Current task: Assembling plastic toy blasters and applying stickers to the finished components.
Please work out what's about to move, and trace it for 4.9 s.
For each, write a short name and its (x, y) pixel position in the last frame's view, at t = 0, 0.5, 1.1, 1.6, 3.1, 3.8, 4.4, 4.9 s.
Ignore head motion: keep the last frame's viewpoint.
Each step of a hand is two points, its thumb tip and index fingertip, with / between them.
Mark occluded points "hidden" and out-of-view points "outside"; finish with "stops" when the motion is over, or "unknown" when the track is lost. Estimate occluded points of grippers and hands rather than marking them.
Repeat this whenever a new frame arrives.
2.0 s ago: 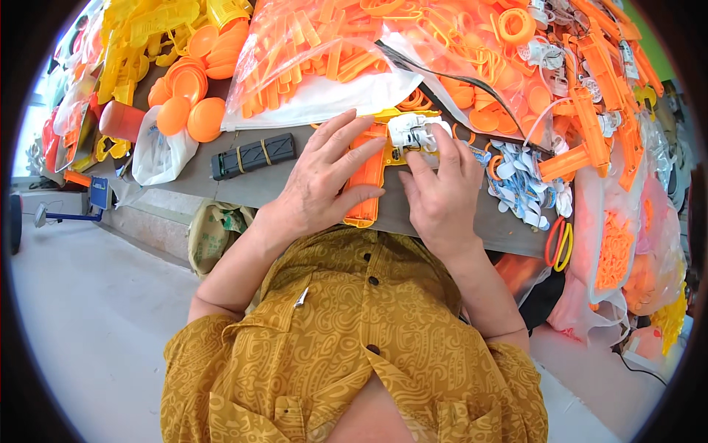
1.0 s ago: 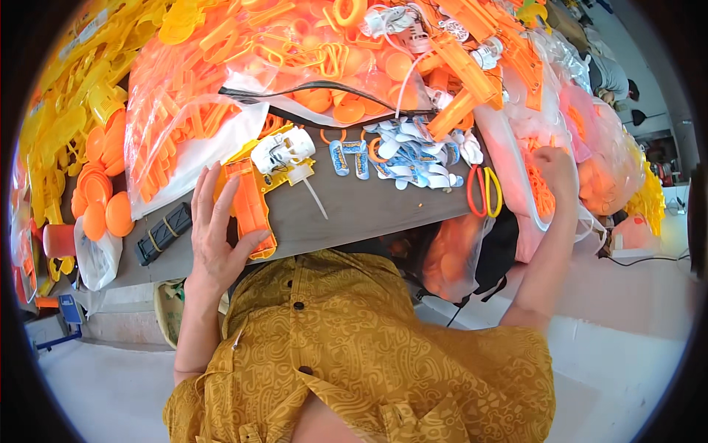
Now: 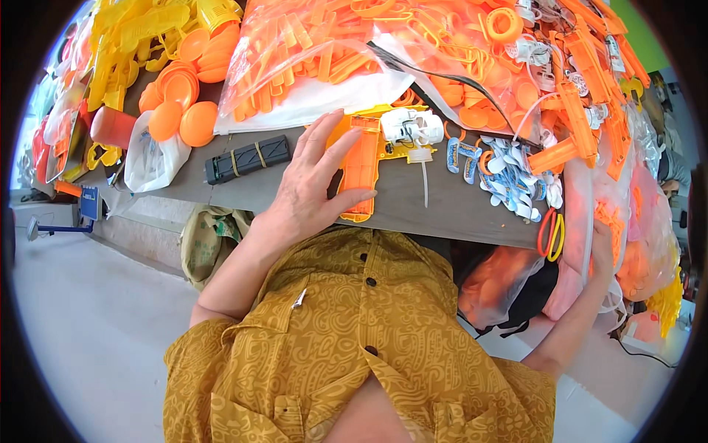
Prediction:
orange ring trigger: hidden hidden (443, 181) (386, 196) (381, 171) stops
black battery pack with rubber bands: (248, 159) (248, 159) (248, 159) (248, 159) (248, 159) (315, 68) (327, 75) (318, 90)
left hand: (367, 194)/(360, 130) (369, 194)/(364, 133) (425, 202)/(428, 165) (371, 207)/(368, 180) (250, 181)/(236, 141) (338, 92)/(333, 65) (341, 104)/(339, 74) (330, 121)/(325, 85)
right hand: (585, 228)/(580, 225) (597, 234)/(594, 233) (462, 176)/(457, 162) (390, 218)/(389, 205) (380, 223)/(384, 185) (352, 229)/(350, 194) (344, 231)/(343, 199) (349, 228)/(339, 198)

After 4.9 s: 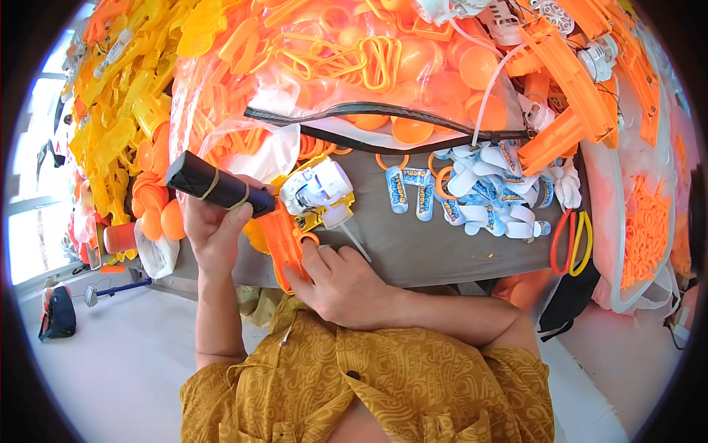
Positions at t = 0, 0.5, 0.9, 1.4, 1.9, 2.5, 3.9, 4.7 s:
black battery pack with rubber bands: (221, 186) (198, 247) (193, 178) (218, 174) (215, 200) (195, 193) (195, 274) (195, 274)
yellow vented blaster shell half: hidden hidden hidden hidden hidden hidden (102, 125) (291, 267)
left hand: (246, 207)/(228, 175) (194, 262)/(196, 227) (199, 196)/(192, 162) (230, 193)/(212, 156) (233, 213)/(205, 178) (197, 213)/(182, 179) (118, 136)/(123, 141) (293, 322)/(268, 286)
right hand: (308, 288)/(291, 263) (308, 282)/(291, 261) (303, 285)/(290, 263) (305, 287)/(293, 267) (299, 293)/(289, 271) (299, 291)/(290, 270) (325, 275)/(310, 261) (353, 252)/(302, 206)

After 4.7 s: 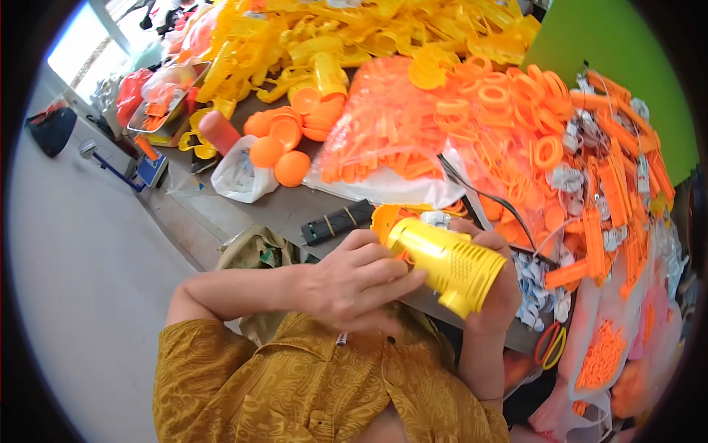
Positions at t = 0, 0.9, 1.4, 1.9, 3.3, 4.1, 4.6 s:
yellow toy blaster body with orange battery holder and white motor: (389, 219) (389, 219) (389, 219) (389, 257) (401, 262) (403, 293) (433, 285)
yellow vented blaster shell half: (448, 264) (426, 230) (428, 230) (428, 231) (387, 278) (418, 272) (447, 265)
left hand: (390, 308)/(420, 268) (409, 256)/(420, 204) (409, 256)/(424, 206) (409, 257)/(425, 208) (381, 300)/(405, 244) (391, 294)/(410, 244) (393, 300)/(395, 240)
right hand: (508, 266)/(475, 234) (463, 260)/(469, 245) (459, 260)/(463, 243) (459, 260)/(463, 241) (424, 309)/(474, 247) (401, 326)/(444, 254) (429, 339)/(493, 274)

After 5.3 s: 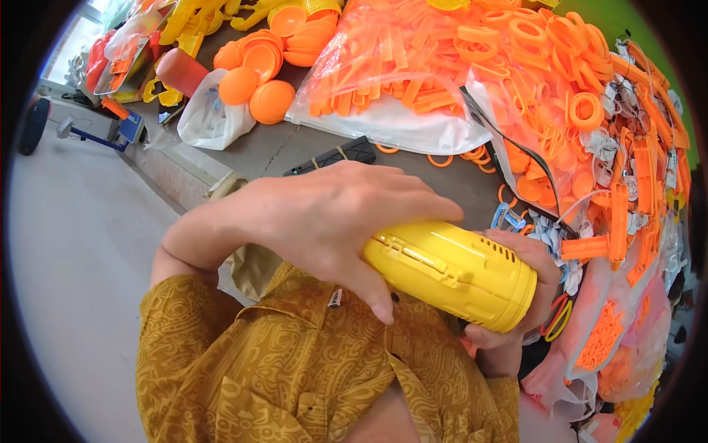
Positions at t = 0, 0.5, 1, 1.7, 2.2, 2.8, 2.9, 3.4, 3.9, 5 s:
yellow toy blaster body with orange battery holder and white motor: (440, 286) (434, 292) (438, 284) (412, 290) (412, 277) (424, 254) (425, 252) (433, 267) (362, 189) (361, 221)
orange ring trigger: hidden hidden hidden hidden hidden hidden hidden hidden (395, 171) (394, 213)
yellow vented blaster shell half: (456, 255) (450, 255) (445, 247) (431, 259) (419, 243) (444, 230) (446, 227) (454, 239) (341, 138) (345, 176)
left hand: (392, 300)/(452, 214) (384, 269)/(433, 217) (395, 277)/(444, 202) (388, 273)/(402, 248) (366, 274)/(409, 217) (383, 214)/(403, 181) (393, 212)/(409, 179) (406, 250)/(439, 205) (341, 193)/(383, 120) (330, 222)/(380, 155)
right hand: (450, 342)/(518, 245) (427, 311)/(490, 241) (429, 299)/(492, 233) (426, 315)/(465, 234) (420, 307)/(465, 224) (411, 297)/(495, 229) (415, 292)/(494, 223) (421, 285)/(491, 220) (478, 223)/(505, 141) (389, 227)/(402, 184)

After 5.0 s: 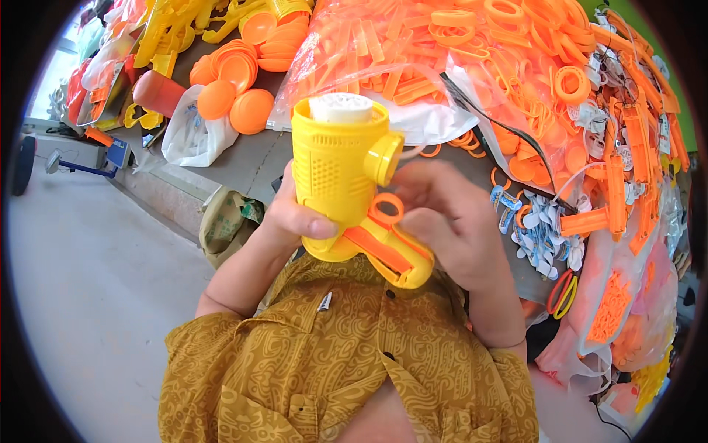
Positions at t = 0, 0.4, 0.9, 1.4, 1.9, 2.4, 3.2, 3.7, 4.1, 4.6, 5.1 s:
yellow toy blaster body with orange battery holder and white motor: (354, 221) (360, 245) (355, 228) (358, 238) (312, 207) (319, 219) (319, 73) (371, 137) (381, 168) (372, 133) (372, 128)
orange ring trigger: (386, 209) (385, 218) (383, 228) (389, 244) (337, 197) hidden hidden (388, 103) (405, 145) (401, 110) (403, 103)
yellow vented blaster shell half: (332, 177) (338, 229) (332, 195) (339, 202) (263, 177) (258, 212) (262, 54) (318, 102) (347, 116) (348, 83) (345, 83)
small orange dome cap: hidden hidden hidden hidden hidden hidden hidden hidden hidden (521, 158) (509, 192)
left hand: (322, 227)/(366, 151) (331, 274)/(373, 177) (327, 243)/(372, 161) (330, 258)/(384, 169) (277, 243)/(315, 140) (286, 293)/(352, 176) (273, 74)/(303, 41) (350, 152)/(332, 92) (331, 163)/(370, 110) (344, 119)/(361, 83) (352, 114)/(367, 79)
right hand: (382, 226)/(391, 179) (358, 231)/(396, 183) (358, 201)/(405, 184) (357, 216)/(399, 178) (397, 297)/(397, 169) (390, 307)/(408, 226) (447, 107)/(387, 93) (434, 126)/(407, 109) (457, 208)/(460, 171) (512, 177)/(519, 168) (519, 201)/(512, 195)

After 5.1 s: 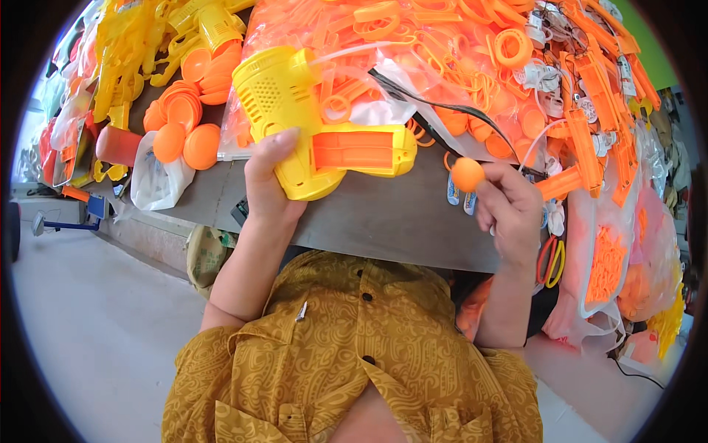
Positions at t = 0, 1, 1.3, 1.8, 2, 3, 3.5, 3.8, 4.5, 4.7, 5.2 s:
yellow toy blaster body with orange battery holder and white motor: (310, 142) (321, 217) (314, 208) (327, 227) (334, 233) (350, 244) (356, 236) (359, 242) (376, 279) (380, 239) (357, 195)
orange ring trigger: (335, 110) (352, 196) (343, 185) (360, 210) (365, 213) (376, 230) hidden hidden hidden hidden hidden
yellow vented blaster shell half: (277, 104) (284, 168) (286, 163) (308, 187) (316, 185) (334, 206) (344, 226) (344, 239) (359, 296) (366, 259) (338, 215)
small orange dome cap: (467, 174) (414, 253) (403, 235) (404, 258) (409, 261) (412, 267) (411, 254) (413, 263) hidden hidden hidden
thin orange collar ring: (490, 193) (490, 193) (490, 193) (501, 177) (516, 175) (422, 200) (387, 202) (389, 216) (410, 291) (421, 252) (394, 189)
left hand: (284, 133)/(300, 94) (291, 220)/(315, 148) (293, 208)/(311, 153) (300, 222)/(331, 150) (305, 208)/(337, 150) (337, 234)/(359, 165) (364, 250)/(356, 172) (366, 267)/(358, 183) (374, 324)/(382, 239) (383, 303)/(395, 200) (369, 254)/(360, 150)
right hand: (479, 181)/(471, 176) (408, 260)/(401, 229) (460, 214)/(468, 201) (498, 188)/(500, 186) (524, 185)/(516, 178) (425, 218)/(433, 172) (397, 219)/(400, 184) (405, 228)/(403, 197) (404, 293)/(406, 276) (412, 267)/(415, 237) (396, 217)/(405, 186)

